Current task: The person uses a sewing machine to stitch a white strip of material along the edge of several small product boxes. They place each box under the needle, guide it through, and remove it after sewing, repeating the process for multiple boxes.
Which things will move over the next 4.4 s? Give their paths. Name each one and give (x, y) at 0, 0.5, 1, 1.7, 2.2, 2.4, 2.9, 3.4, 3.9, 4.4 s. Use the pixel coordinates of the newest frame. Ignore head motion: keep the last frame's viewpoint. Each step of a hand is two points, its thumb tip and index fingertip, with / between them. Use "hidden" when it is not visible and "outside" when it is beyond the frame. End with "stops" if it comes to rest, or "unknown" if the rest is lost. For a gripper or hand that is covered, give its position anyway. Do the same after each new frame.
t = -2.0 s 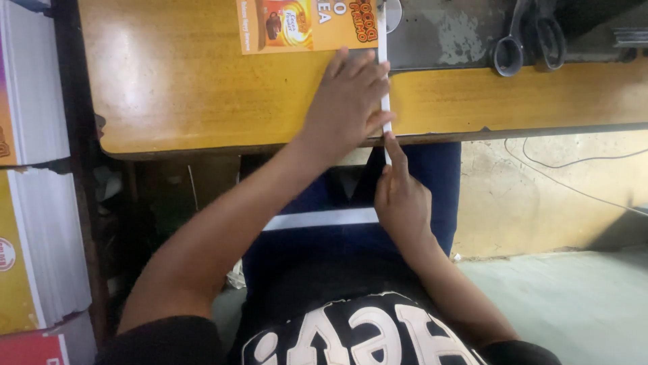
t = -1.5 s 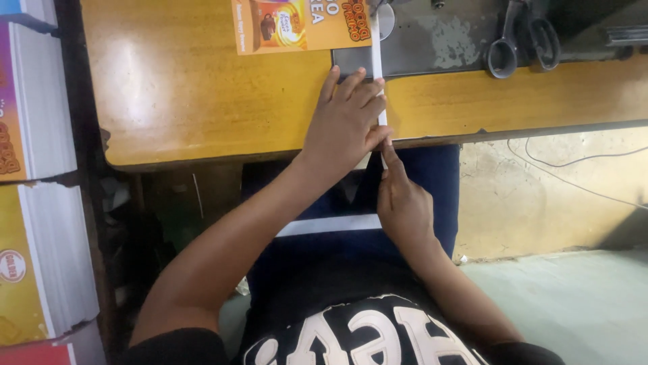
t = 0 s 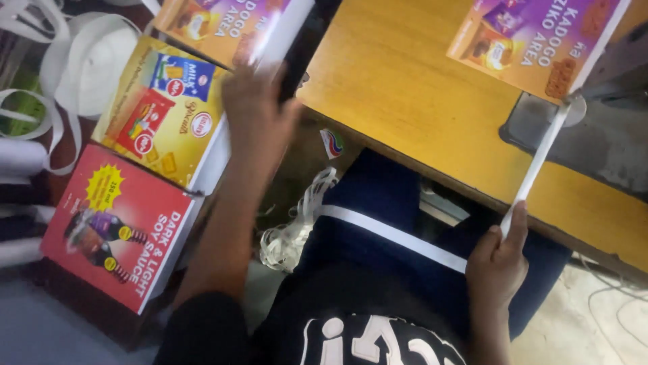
white binding strip: (537, 164) (535, 164) (535, 164) (555, 151) (533, 191) (529, 193) (531, 186) (529, 183) (539, 166) (534, 174)
yellow biscuit card: (162, 114) (162, 99) (153, 7) (446, 145) (455, 144) (455, 144) (458, 144) (459, 141) (468, 124) (475, 114)
left hand: (303, 110)/(289, 74) (214, 140)/(201, 118) (180, 46)/(186, 27) (528, 190)/(524, 177) (529, 175)/(532, 164) (526, 179)/(533, 164) (525, 175)/(554, 155) (528, 197)/(541, 159) (535, 176)/(548, 142) (544, 158)/(556, 137)
right hand: (497, 230)/(520, 204) (491, 229)/(520, 203) (488, 229)/(520, 202) (509, 230)/(516, 207) (526, 234)/(530, 207) (516, 233)/(529, 207) (500, 233)/(520, 207) (498, 235)/(519, 208) (505, 223)/(529, 195) (511, 221)/(528, 195)

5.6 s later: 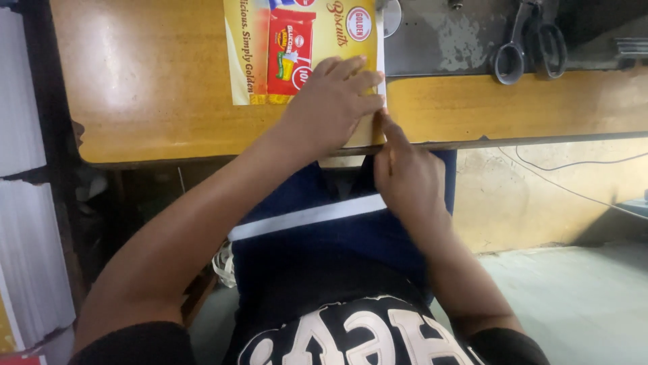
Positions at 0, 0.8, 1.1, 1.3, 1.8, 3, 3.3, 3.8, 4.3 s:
white binding strip: (382, 93) (383, 45) (383, 38) (385, 31) (386, 108) (391, 98) (388, 130) (383, 125) (385, 98)
yellow biscuit card: (304, 46) outside outside outside (292, 12) stops
left hand: (364, 113)/(380, 105) (362, 48)/(379, 43) (360, 34)/(377, 32) (362, 34)/(377, 29) (368, 71)/(390, 60) (348, 183)/(352, 163) (94, 317)/outside outside outside
right hand: (390, 148)/(385, 114) (389, 86)/(384, 53) (388, 72)/(383, 37) (391, 66)/(385, 35) (395, 164)/(396, 127) (394, 189)/(386, 161) (389, 188)/(389, 157) stops

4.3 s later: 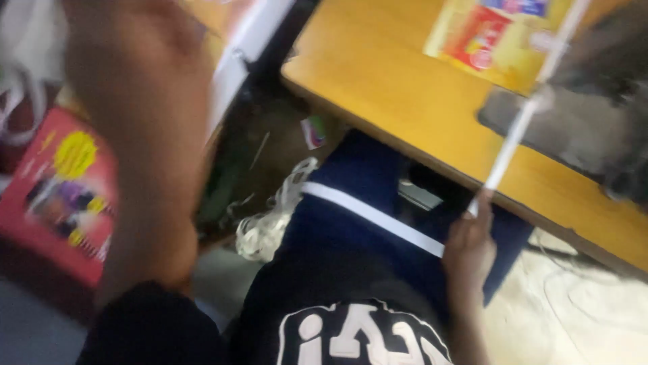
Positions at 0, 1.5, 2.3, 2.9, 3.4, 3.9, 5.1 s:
white binding strip: (512, 142) (503, 175) (500, 171) (506, 163) (507, 162) (506, 162) (514, 144)
red soy sauce card: hidden (439, 131) (438, 130) (440, 130) (441, 129) (440, 129) (451, 110)
left hand: (160, 7)/(154, 19) (490, 160)/(501, 140) (500, 157)/(519, 138) (503, 177)/(513, 149) (503, 174)/(516, 147) (502, 175)/(514, 146) (508, 155)/(520, 127)
right hand: (468, 216)/(485, 192) (484, 216)/(498, 195) (470, 217)/(489, 195) (472, 219)/(491, 194) (471, 218)/(490, 194) (471, 219)/(491, 194) (478, 199)/(502, 175)

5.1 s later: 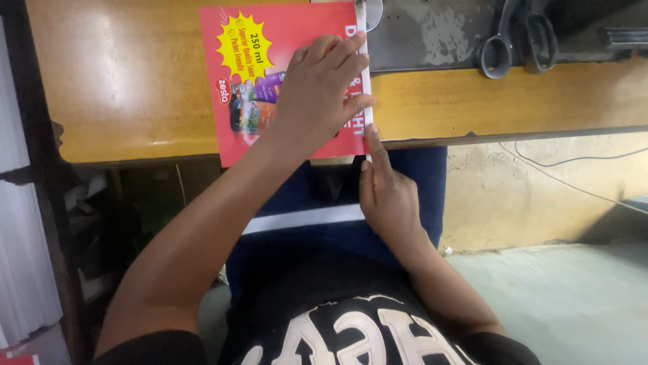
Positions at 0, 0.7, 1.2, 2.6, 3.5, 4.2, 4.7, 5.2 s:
white binding strip: (367, 89) (368, 122) (367, 117) (359, 41) (366, 109) (363, 115) (365, 117) (364, 99)
red soy sauce card: (287, 83) (287, 79) (287, 78) (269, 8) (274, 17) (274, 17) (274, 17) hidden
left hand: (370, 100)/(363, 65) (372, 101)/(362, 78) (372, 139)/(367, 120) (335, 39)/(353, 32) (352, 72)/(370, 52) (370, 92)/(365, 72) (373, 145)/(366, 124) (369, 109)/(364, 85)
right hand: (365, 169)/(372, 132) (372, 179)/(374, 143) (377, 185)/(369, 151) (368, 74)/(361, 41) (371, 132)/(369, 95) (371, 179)/(367, 140) (368, 189)/(368, 158) (369, 167)/(368, 131)

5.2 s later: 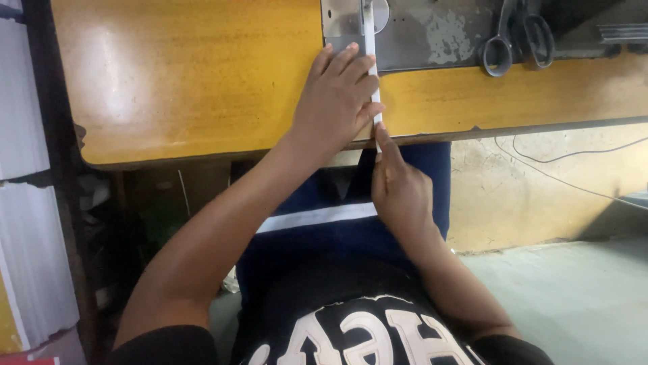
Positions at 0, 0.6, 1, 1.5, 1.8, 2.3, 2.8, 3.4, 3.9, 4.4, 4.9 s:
white binding strip: (376, 96) (370, 65) (369, 47) (373, 58) (376, 103) (375, 108) (377, 113) (376, 104) (370, 71) (369, 50) (368, 36)
left hand: (380, 106)/(374, 84) (354, 79)/(375, 76) (351, 57)/(371, 51) (353, 49)/(367, 37) (361, 64)/(373, 61) (384, 82)/(371, 61) (385, 126)/(377, 97) (381, 121)/(377, 99) (355, 102)/(376, 92) (347, 65)/(371, 54) (347, 54)/(366, 45)
right hand: (382, 161)/(381, 127) (380, 110)/(373, 87) (377, 83)/(370, 65) (383, 79)/(371, 50) (389, 141)/(383, 102) (383, 171)/(380, 132) (382, 177)/(386, 145) (385, 172)/(382, 137) (382, 131)/(375, 101) (377, 91)/(371, 63) (381, 81)/(370, 57)

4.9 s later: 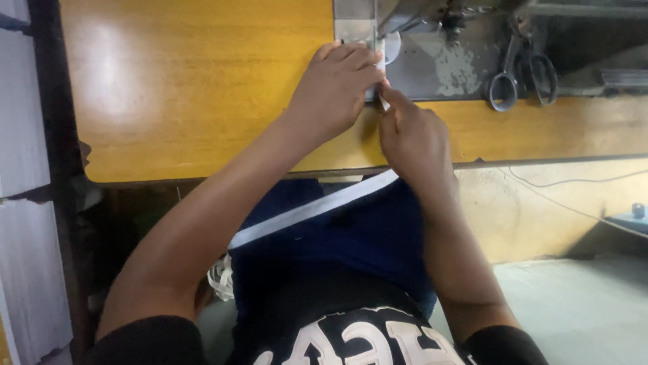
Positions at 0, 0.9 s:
left hand: (360, 86)/(379, 79) outside
right hand: (393, 116)/(382, 89) (510, 91)/(512, 83)

